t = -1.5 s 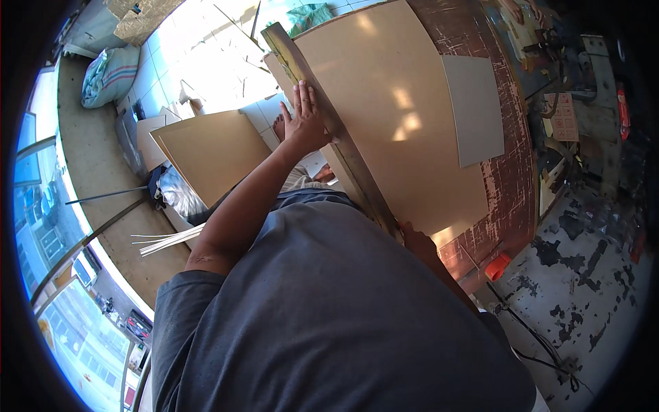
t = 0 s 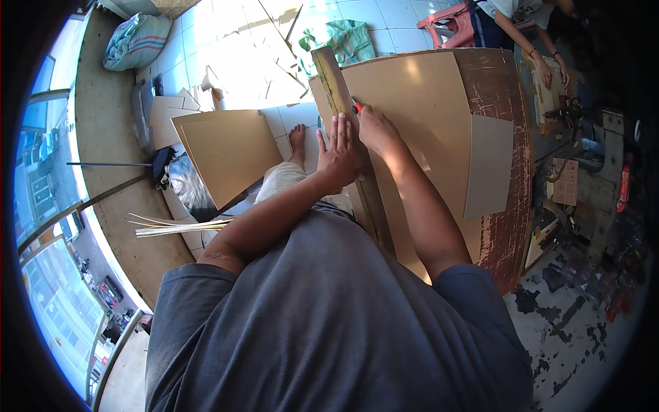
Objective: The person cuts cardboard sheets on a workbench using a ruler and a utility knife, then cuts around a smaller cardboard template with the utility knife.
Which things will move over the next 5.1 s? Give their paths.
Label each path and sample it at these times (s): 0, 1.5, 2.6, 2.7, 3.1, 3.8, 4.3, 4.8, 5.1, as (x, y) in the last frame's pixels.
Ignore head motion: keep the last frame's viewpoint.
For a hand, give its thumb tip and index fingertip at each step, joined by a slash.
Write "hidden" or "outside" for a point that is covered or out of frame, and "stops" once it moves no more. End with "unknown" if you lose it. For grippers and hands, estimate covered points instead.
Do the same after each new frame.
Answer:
long metal ruler: (355, 160) (349, 173) (351, 150) stops
red utility knife: (357, 105) (419, 317) (374, 222) (375, 221) (369, 221) (373, 222) (375, 217) (377, 224) (382, 230)
left hand: (363, 174)/(348, 123) (345, 158)/(335, 102) (348, 162)/(339, 109) (348, 160)/(340, 108) (348, 159)/(340, 108) (345, 156)/(337, 103) (348, 156)/(340, 104) (349, 158)/(338, 106) (355, 161)/(344, 108)
right hand: (364, 119)/(369, 117) (419, 320)/(419, 319) (376, 230)/(387, 226) (376, 229)/(387, 226) (374, 229)/(379, 226) (369, 230)/(381, 224) (376, 230)/(384, 225) (369, 231)/(387, 225) (377, 233)/(390, 230)

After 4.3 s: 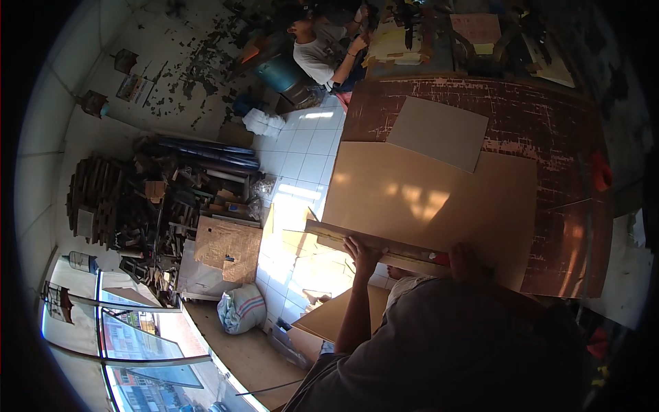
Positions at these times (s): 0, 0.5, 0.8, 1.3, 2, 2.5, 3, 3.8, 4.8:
long metal ruler: (377, 246) (379, 246) (377, 244) (376, 250) (375, 242) (375, 239) (369, 253) (370, 239) (454, 182)
red utility knife: (440, 257) (446, 260) (451, 259) (446, 260) (422, 245) (414, 239) (407, 253) (415, 228) (498, 180)
left hand: (388, 250)/(349, 236) (390, 251)/(349, 238) (391, 248)/(351, 235) (394, 255)/(357, 246) (376, 250)/(376, 252) (385, 251)/(391, 260) (381, 260)/(384, 264) (372, 242)/(378, 246) (366, 252)/(363, 252)
right hand: (452, 263)/(453, 254) (449, 269)/(456, 252) (453, 264)/(459, 251) (448, 266)/(455, 254) (428, 253)/(425, 235) (422, 252)/(425, 232) (413, 262)/(420, 250) (411, 244)/(418, 233) (489, 182)/(503, 172)

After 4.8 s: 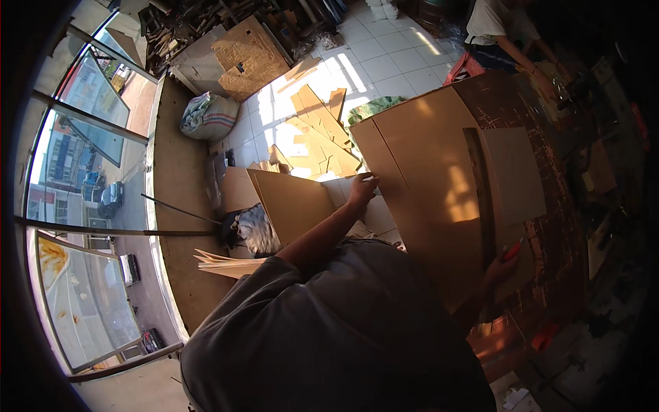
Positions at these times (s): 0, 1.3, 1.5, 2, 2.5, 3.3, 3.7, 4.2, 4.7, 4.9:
red utility knife: (512, 251) (494, 261) stops
large brown cardboard sheet: (448, 196) (449, 208) (451, 208) (453, 207) (453, 205) (462, 203) stops
long cardboard strip: (389, 196) (396, 198) (396, 197) (396, 197) (395, 196) (388, 197) (391, 166) (312, 115) (329, 145) (329, 145)
left hand: (378, 178)/(374, 175) (375, 172)/(377, 174) (375, 175)/(377, 175) (392, 182)/(392, 184) (390, 183)/(389, 185) (375, 181)/(379, 185) (385, 164)/(390, 164) (304, 113)/(309, 119) (352, 202)/(350, 200) (372, 235)/(372, 229)
right hand: (505, 244)/(516, 250) (415, 265)/(429, 240) (414, 267)/(430, 239) (414, 263)/(430, 238) (409, 264)/(426, 242) (421, 267)/(434, 248) (445, 253)/(448, 251) (432, 233)/(435, 222) (434, 244)/(435, 237) (439, 247)/(440, 241)

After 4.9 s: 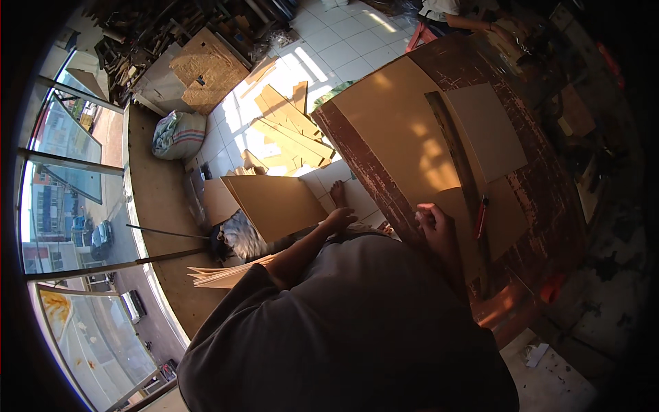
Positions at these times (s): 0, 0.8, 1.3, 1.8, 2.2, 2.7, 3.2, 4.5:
long metal ruler: (466, 182) (462, 187) (464, 188) (460, 182) (459, 179) (466, 170) (489, 166) (491, 163)
red utility knife: (481, 218) (477, 208) (486, 221) (485, 257) (492, 252) (498, 254) (511, 242) (506, 236)
large brown cardboard sheet: (435, 168) (435, 168) (435, 168) (434, 166) (434, 162) (423, 149) (375, 119) (246, 192)
left hand: (353, 219)/(352, 213) (300, 183)/(302, 182) (339, 147)/(342, 143) (356, 140)/(361, 137) (366, 123)/(371, 121) (354, 113)/(358, 108) (259, 74)/(264, 69) (203, 188)/(196, 188)
right hand: (419, 214)/(419, 208) (467, 214)/(480, 213) (479, 223)/(487, 223) (470, 258)/(494, 257) (472, 259)/(493, 255) (478, 255)/(496, 253) (494, 239)/(506, 244) (495, 232)/(506, 230)

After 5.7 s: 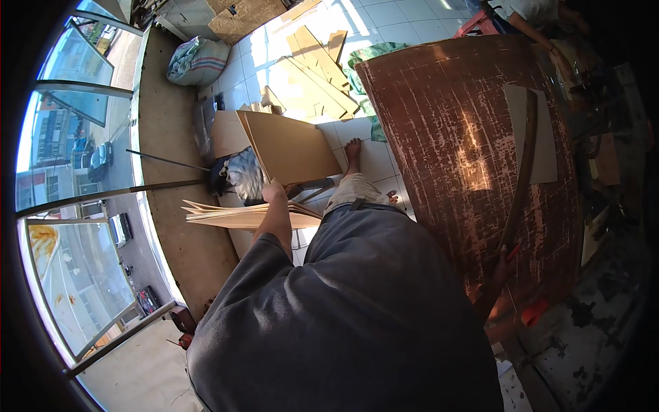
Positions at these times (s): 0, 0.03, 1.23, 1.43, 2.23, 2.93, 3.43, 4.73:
long metal ruler: (525, 173) (525, 174) (534, 241) (538, 251) (546, 249) hidden hidden hidden
red utility knife: (513, 253) (512, 254) (505, 305) (504, 308) hidden hidden hidden hidden
large brown cardboard sheet: hidden hidden hidden hidden hidden (249, 221) (255, 226) (176, 271)
left hand: (273, 178)/(277, 183) (273, 178)/(278, 183) (255, 160)/(263, 167) (256, 150)/(263, 155) (245, 198)/(248, 204) (261, 207)/(273, 217) (265, 224)/(265, 233) (150, 286)/(147, 280)
right hand: (505, 245)/(516, 248) (504, 245)/(515, 247) (502, 293)/(496, 300) (504, 297)/(499, 302) (506, 294)/(507, 308) (516, 292)/(519, 303) (515, 297)/(518, 306) (529, 206)/(538, 203)

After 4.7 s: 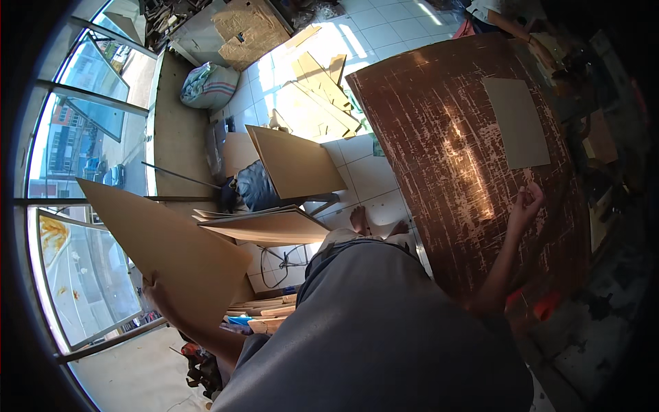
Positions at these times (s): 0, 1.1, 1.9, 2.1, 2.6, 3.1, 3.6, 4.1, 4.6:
large brown cardboard sheet: (180, 257) outside (419, 128) (424, 128) (448, 126) (474, 125) (474, 124) (469, 125) (466, 126)
small gray cardboard template: (517, 122) (517, 122) (517, 122) (517, 122) (517, 122) (517, 122) (533, 115) (529, 103) hidden
left hand: (153, 268)/(152, 263) (216, 61)/(218, 52) (375, 214)/(406, 202) (382, 216)/(411, 206) (392, 212)/(415, 202) (401, 206)/(424, 195) (407, 211)/(427, 194) (406, 210)/(426, 191) (412, 213)/(430, 194)
right hand: (523, 189)/(533, 185) (485, 211)/(491, 206) (507, 201)/(502, 199) (525, 189)/(521, 186) (523, 172)/(517, 167) (522, 163)/(516, 158) (511, 146)/(506, 142) (513, 136)/(515, 133) (567, 164)/(569, 154)

